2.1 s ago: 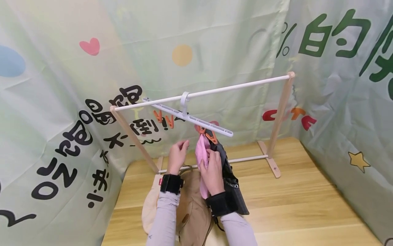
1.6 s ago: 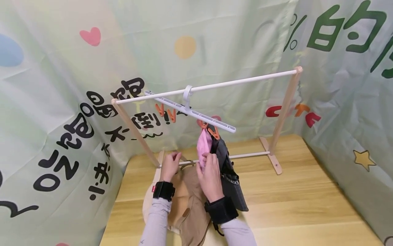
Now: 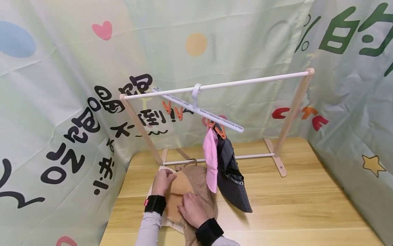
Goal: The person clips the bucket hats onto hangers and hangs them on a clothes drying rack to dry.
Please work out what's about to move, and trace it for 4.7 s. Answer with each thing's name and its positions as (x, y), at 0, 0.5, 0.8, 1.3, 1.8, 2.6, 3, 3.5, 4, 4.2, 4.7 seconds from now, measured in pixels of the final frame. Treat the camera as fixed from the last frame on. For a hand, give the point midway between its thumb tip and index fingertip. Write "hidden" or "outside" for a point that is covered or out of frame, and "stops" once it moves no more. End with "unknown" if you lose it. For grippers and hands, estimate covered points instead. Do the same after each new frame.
tan brown hat: (192, 191) (193, 192) (193, 192) (193, 188) (190, 182) (190, 171) (190, 164) (188, 160) (190, 155) (189, 153) (191, 151)
left hand: (177, 176) (178, 176) (179, 175) (177, 170) (180, 159) (183, 141) (186, 141) (188, 139) (182, 121) (183, 117) (185, 114)
right hand: (183, 207) (174, 220) (176, 212) (179, 194) (181, 183) (186, 168) (185, 162) (187, 158) (187, 155) stops

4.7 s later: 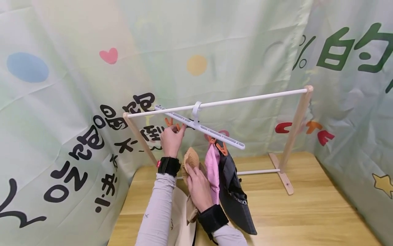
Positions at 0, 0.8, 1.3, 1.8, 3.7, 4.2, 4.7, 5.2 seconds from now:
tan brown hat: (192, 167) (195, 162) (194, 155) (195, 156) (200, 170) stops
cream bucket hat: (181, 222) (181, 222) (181, 222) (181, 222) (169, 219) (171, 218) (174, 214) (174, 214)
left hand: (187, 129) (193, 130) (195, 132) (193, 133) (162, 202) stops
right hand: (190, 170) (194, 162) (193, 158) (193, 159) (190, 203) (190, 212) (177, 238) (181, 234)

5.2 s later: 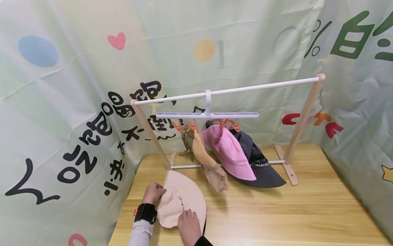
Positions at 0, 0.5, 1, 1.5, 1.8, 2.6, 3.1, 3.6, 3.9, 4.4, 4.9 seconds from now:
cream bucket hat: (180, 200) (180, 195) (179, 190) (183, 185) (184, 182) (188, 173) (189, 166) (190, 162) (189, 159) (190, 157) (192, 154)
left hand: (167, 191) (169, 185) (171, 179) (176, 172) (177, 168) (183, 155) (185, 145) (185, 138) (184, 134) (184, 128) (185, 126)
right hand: (186, 220) (183, 214) (186, 205) (191, 198) (193, 194) (200, 185) (200, 178) (201, 172) (201, 169) (202, 168) (203, 165)

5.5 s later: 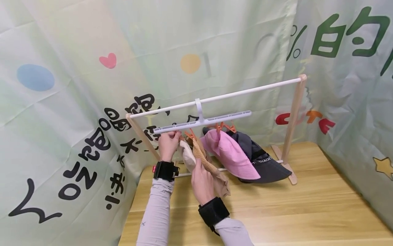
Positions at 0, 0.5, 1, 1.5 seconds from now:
cream bucket hat: (188, 156) (186, 156) (186, 159) (190, 168)
left hand: (183, 135) (182, 137) (177, 137) (180, 149)

